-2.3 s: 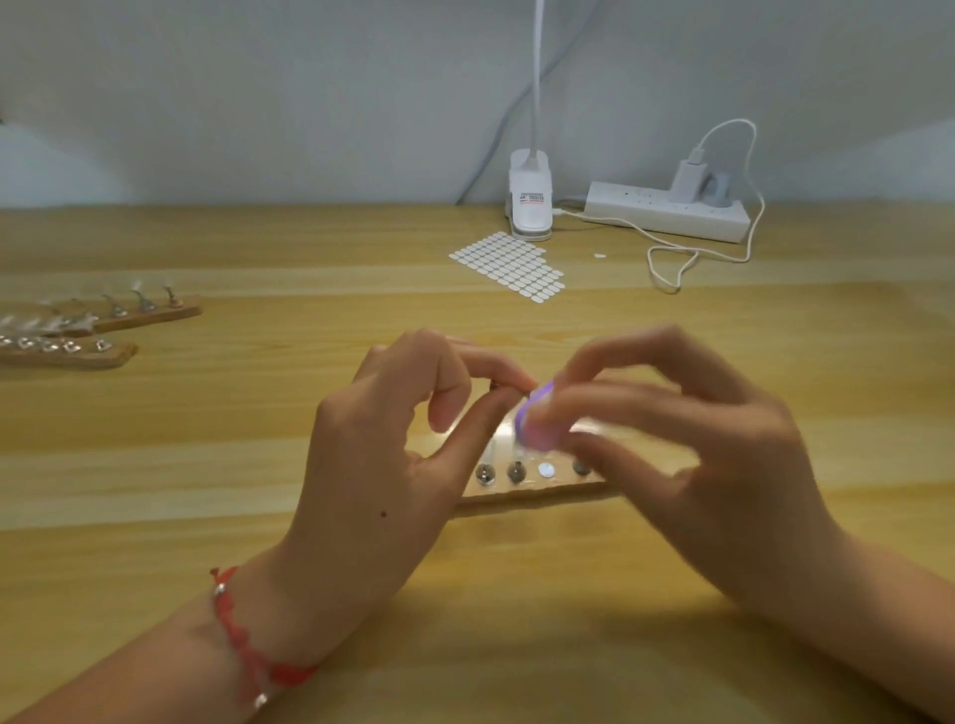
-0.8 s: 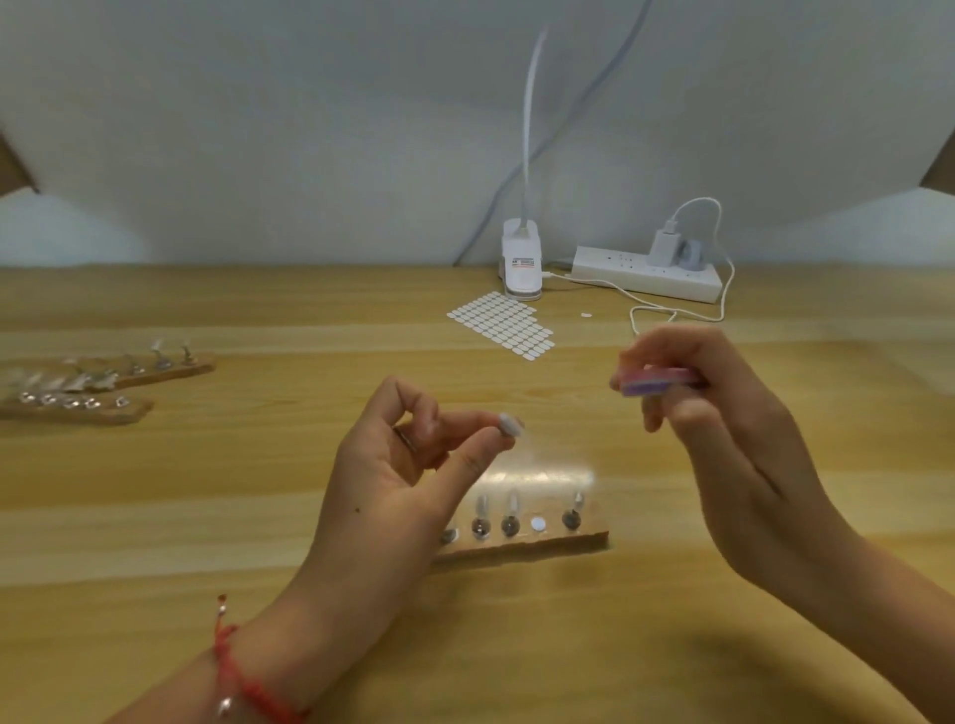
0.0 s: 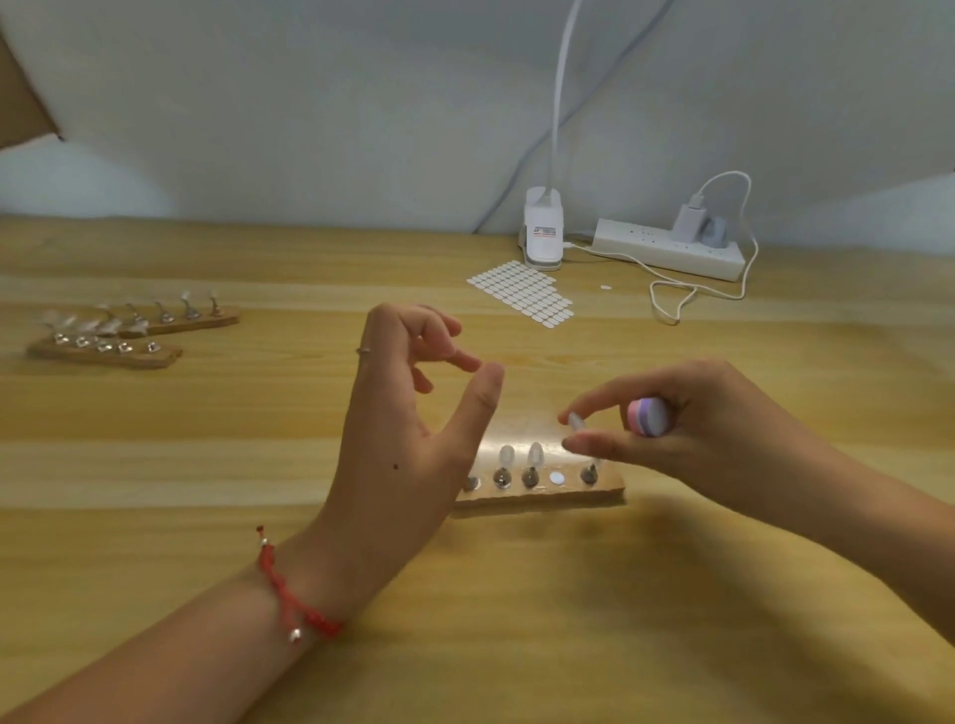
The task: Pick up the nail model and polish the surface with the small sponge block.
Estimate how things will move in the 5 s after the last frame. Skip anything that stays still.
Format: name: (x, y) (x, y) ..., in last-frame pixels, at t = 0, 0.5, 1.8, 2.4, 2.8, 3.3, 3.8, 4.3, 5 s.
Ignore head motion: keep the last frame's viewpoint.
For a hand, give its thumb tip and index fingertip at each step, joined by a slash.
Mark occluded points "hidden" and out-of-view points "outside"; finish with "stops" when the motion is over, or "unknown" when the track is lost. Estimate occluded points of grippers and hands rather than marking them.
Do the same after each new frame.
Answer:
pink and purple sponge block: (648, 417) (648, 454) (636, 378) (572, 398) (568, 404) (564, 409) (550, 426) (583, 380) (562, 396)
nail model on metal peg: (576, 428) (562, 465) stops
small nail model on metal peg: (591, 470) (591, 470) (523, 383) (544, 403) (542, 404) (541, 409) (531, 404) (543, 393) (537, 400)
left hand: (503, 363)/(463, 343) (494, 372)/(467, 352) (531, 391)/(533, 386) (555, 412)/(556, 396) (546, 412)/(553, 390) (558, 417)/(557, 400) (552, 407)/(555, 389) (555, 402)/(557, 393) (561, 401)/(562, 385)
right hand: (574, 454)/(555, 437) (579, 504)/(561, 465) (627, 354)/(562, 334) (574, 412)/(566, 368) (568, 429)/(561, 391) (561, 443)/(558, 405) (553, 441)/(550, 412) (582, 401)/(584, 366) (568, 418)/(554, 403)

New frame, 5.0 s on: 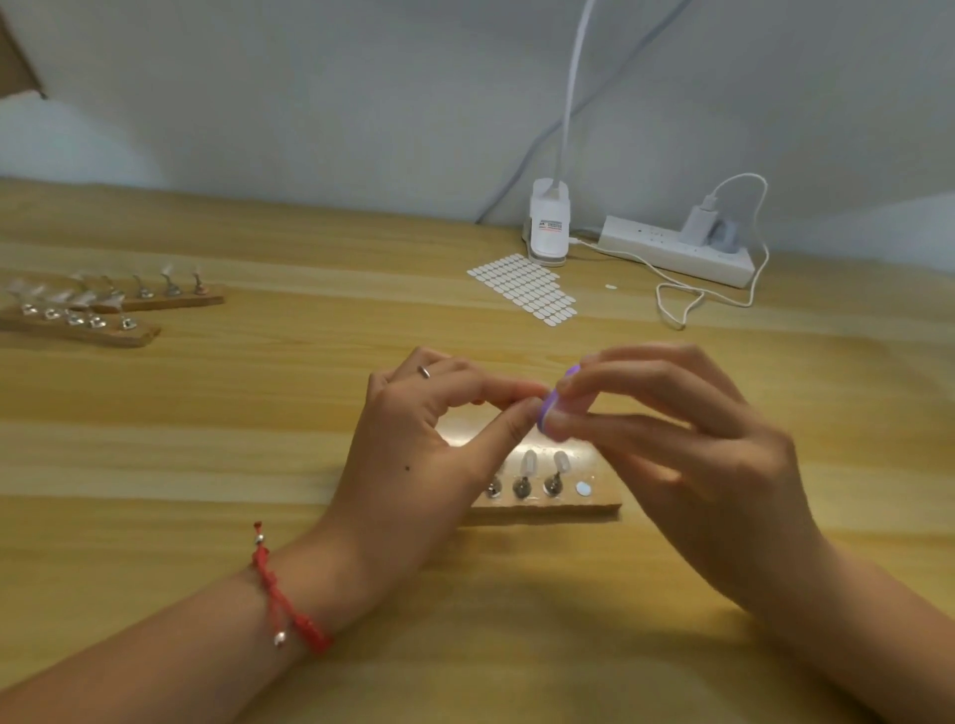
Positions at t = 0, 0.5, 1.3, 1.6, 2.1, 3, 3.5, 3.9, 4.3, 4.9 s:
pink and purple sponge block: (564, 400) (624, 351) (576, 396) (576, 401) (587, 390) (590, 391) (637, 347) (596, 385) (587, 396) (579, 398)
small nail model on metal peg: (537, 403) (532, 379) (550, 415) (551, 414) (558, 413) (565, 412) (556, 407) (541, 401) (546, 397) (546, 389)
left hand: (564, 406)/(566, 389) (552, 414)/(544, 368) (572, 451)/(560, 407) (572, 451)/(561, 409) (569, 448)/(562, 405) (562, 432)/(561, 398) (554, 418)/(557, 386) (547, 414)/(552, 395) (546, 418)/(559, 382) (558, 431)/(550, 390)
right hand: (569, 423)/(555, 407) (628, 367)/(636, 330) (591, 409)/(572, 398) (589, 409)/(581, 391) (593, 408)/(585, 383) (598, 402)/(592, 374) (636, 368)/(634, 342) (608, 405)/(603, 376) (601, 405)/(579, 384) (596, 402)/(589, 373)

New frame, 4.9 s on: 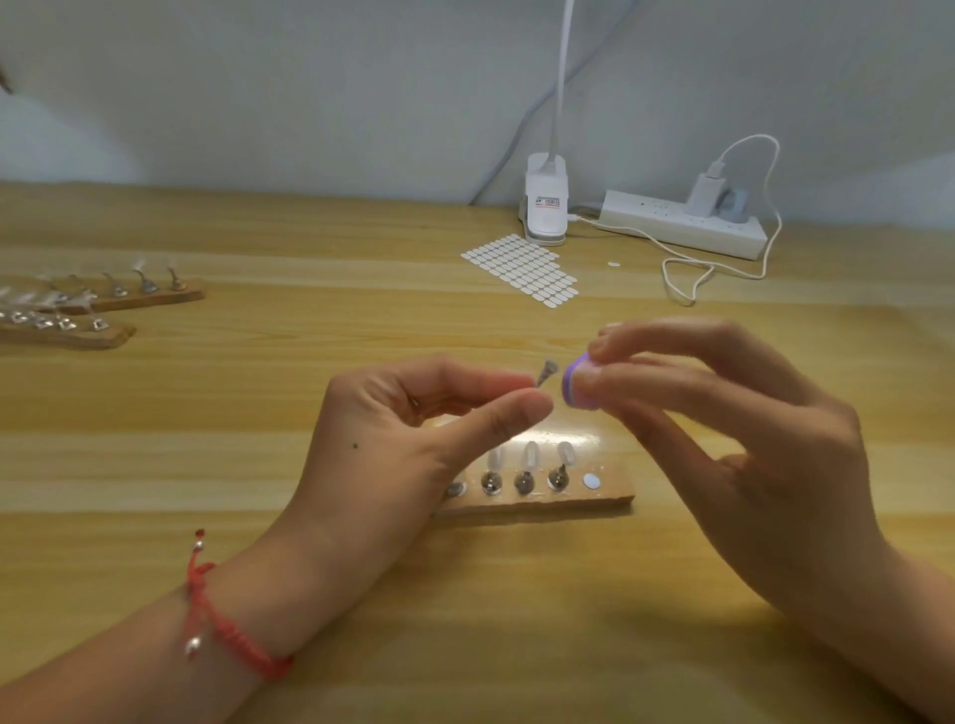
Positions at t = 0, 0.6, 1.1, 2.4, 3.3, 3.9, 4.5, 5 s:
pink and purple sponge block: (583, 382) (592, 374) (586, 378) (570, 394) (560, 410) (584, 376) (562, 393) (676, 366)
left hand: (560, 421)/(550, 375) (560, 408)/(555, 363) (549, 402)/(554, 375) (546, 398)/(548, 365) (540, 395)/(540, 367) (542, 392)/(572, 401) (567, 388)/(574, 393) (553, 379)/(546, 389)
right hand: (602, 386)/(593, 354) (606, 389)/(598, 364) (598, 400)/(579, 378) (588, 405)/(572, 378) (593, 404)/(557, 395) (595, 400)/(565, 391) (586, 398)/(552, 393) (660, 381)/(635, 378)

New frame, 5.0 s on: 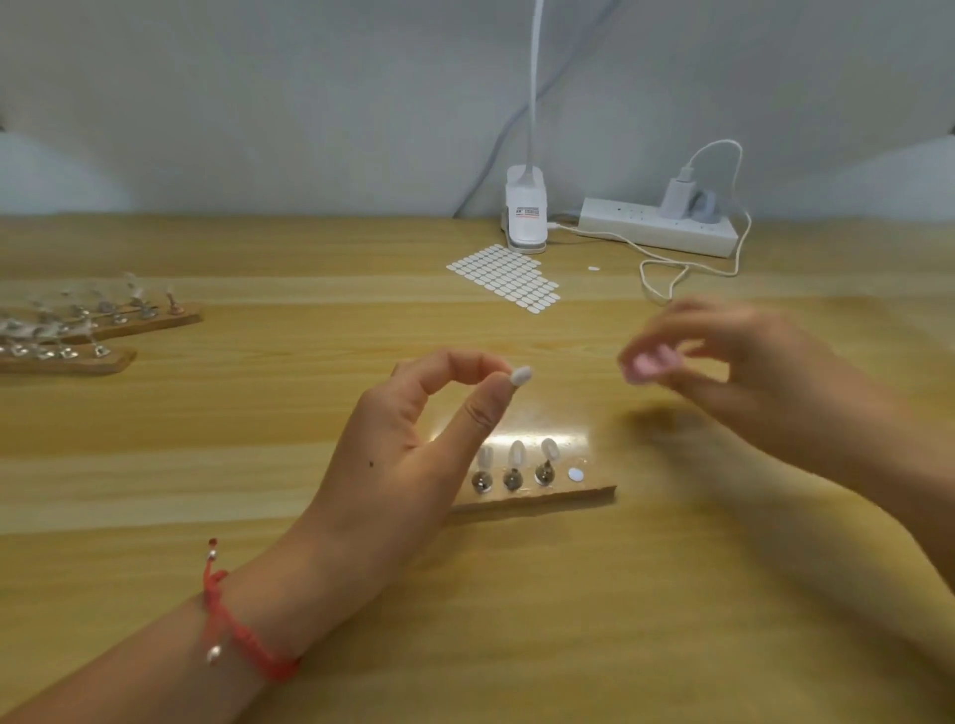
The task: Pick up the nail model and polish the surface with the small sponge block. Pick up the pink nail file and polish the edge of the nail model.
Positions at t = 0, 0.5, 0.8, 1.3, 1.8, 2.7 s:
pink and purple sponge block: (651, 363) (651, 401) (651, 401) (651, 401) (651, 401) hidden
small nail model on metal peg: (516, 378) (543, 393) (605, 467) (577, 464) hidden hidden
left hand: (530, 379)/(525, 389) (559, 397)/(529, 377) (468, 345)/(447, 326) (450, 352)/(433, 324) unknown
right hand: (636, 377)/(612, 376) (558, 413)/(544, 362) (600, 480)/(560, 379) (579, 503)/(528, 393) unknown

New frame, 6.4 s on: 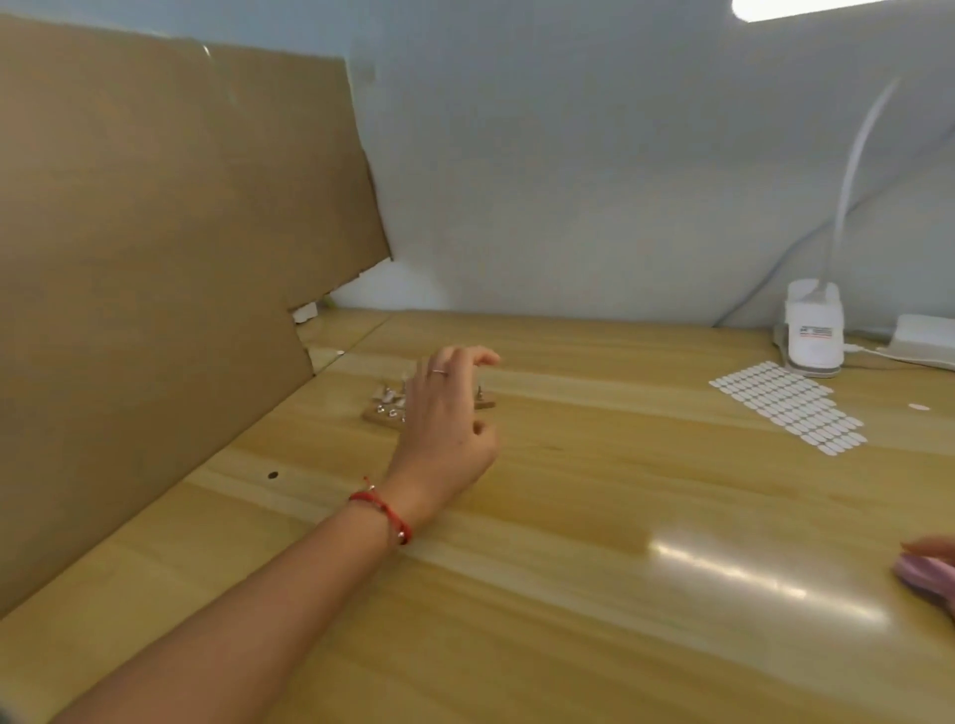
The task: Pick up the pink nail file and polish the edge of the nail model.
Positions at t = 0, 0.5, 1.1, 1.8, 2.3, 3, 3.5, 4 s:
pink and purple sponge block: hidden hidden hidden outside (952, 576) outside (885, 611) (881, 600)
wooden nail holder with clear tips: (403, 417) hidden hidden outside outside outside stops
large nail model on metal peg: hidden hidden hidden (807, 668) outside (866, 567) hidden hidden

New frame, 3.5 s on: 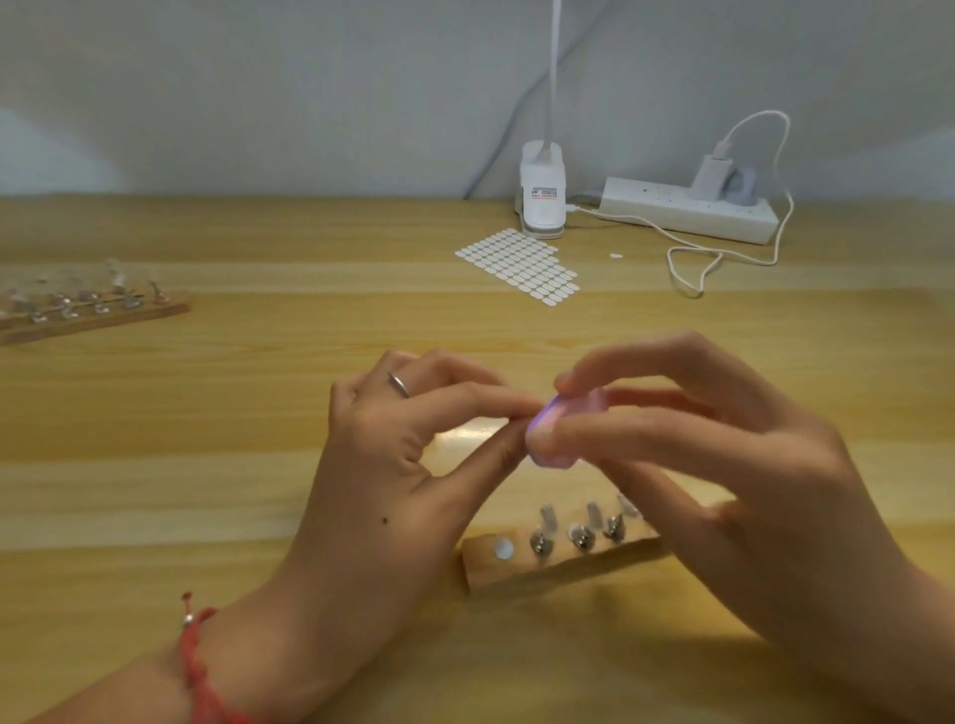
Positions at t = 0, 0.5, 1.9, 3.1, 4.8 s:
left hand: (558, 425)/(574, 413) (559, 428)/(577, 423) (557, 421)/(573, 415) (555, 417)/(567, 424) (553, 418)/(577, 436)

